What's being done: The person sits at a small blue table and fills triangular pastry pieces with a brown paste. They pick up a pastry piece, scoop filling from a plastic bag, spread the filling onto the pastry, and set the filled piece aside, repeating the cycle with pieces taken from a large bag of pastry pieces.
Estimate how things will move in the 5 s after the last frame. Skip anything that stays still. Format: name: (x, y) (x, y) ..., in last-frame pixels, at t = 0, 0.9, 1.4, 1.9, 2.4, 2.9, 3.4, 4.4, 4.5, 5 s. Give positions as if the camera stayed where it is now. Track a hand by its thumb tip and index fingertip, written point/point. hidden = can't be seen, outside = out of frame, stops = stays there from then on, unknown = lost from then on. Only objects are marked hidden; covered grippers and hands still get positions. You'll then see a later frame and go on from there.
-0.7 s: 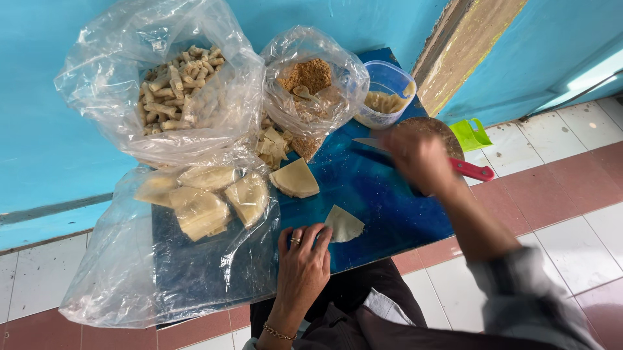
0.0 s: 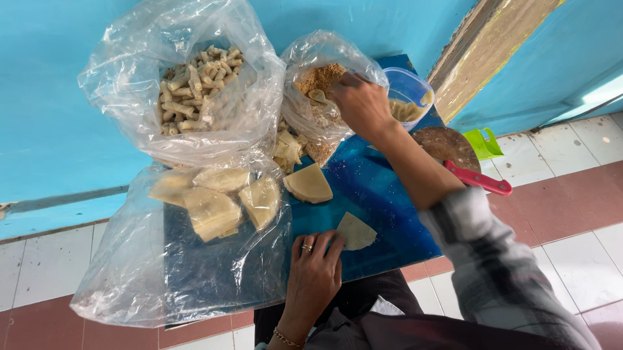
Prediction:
small pale plastic spoon: (322, 98) (334, 93) (361, 169) (364, 227) (361, 231) (365, 202) (313, 88) (319, 102) stops
left hand: (337, 255)/(340, 239) (339, 254)/(339, 237) (331, 240)/(332, 227) (344, 243)/(333, 212) (339, 238)/(334, 220) (327, 241)/(324, 240) (332, 240)/(328, 241) (342, 248)/(341, 233) stops
right hand: (332, 94)/(332, 91) (348, 90)/(350, 95) (386, 171)/(381, 174) (387, 235)/(382, 224) (390, 240)/(381, 229) (394, 206)/(390, 199) (328, 94)/(324, 70) (370, 238)/(375, 233) (369, 238)/(374, 232) (359, 255)/(355, 234)

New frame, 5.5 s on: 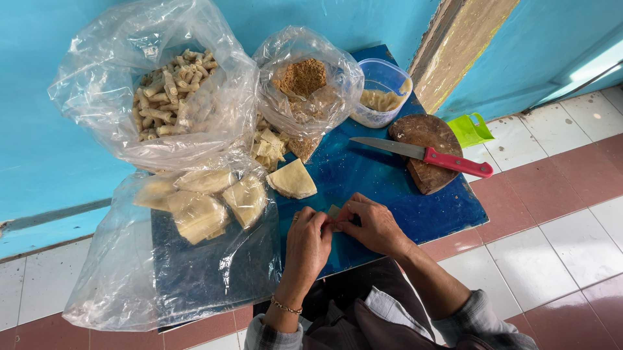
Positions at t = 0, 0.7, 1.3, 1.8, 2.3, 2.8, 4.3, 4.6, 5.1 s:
thin triangular pastry wrapper: (334, 216) (333, 216) (334, 213) (335, 212) (332, 205) (338, 191) (310, 188) stops
left hand: (332, 223)/(328, 223) (330, 225)/(329, 222) (331, 223)/(329, 219) (330, 221)/(331, 213) (315, 209)/(318, 196) (312, 210)/(317, 196) (299, 206)/(303, 190) stops
right hand: (339, 227)/(342, 220) (337, 223)/(341, 218) (338, 221)/(338, 215) (345, 225)/(338, 212) (325, 243)/(337, 197) (340, 191)/(337, 181) (305, 184)/(305, 177) stops

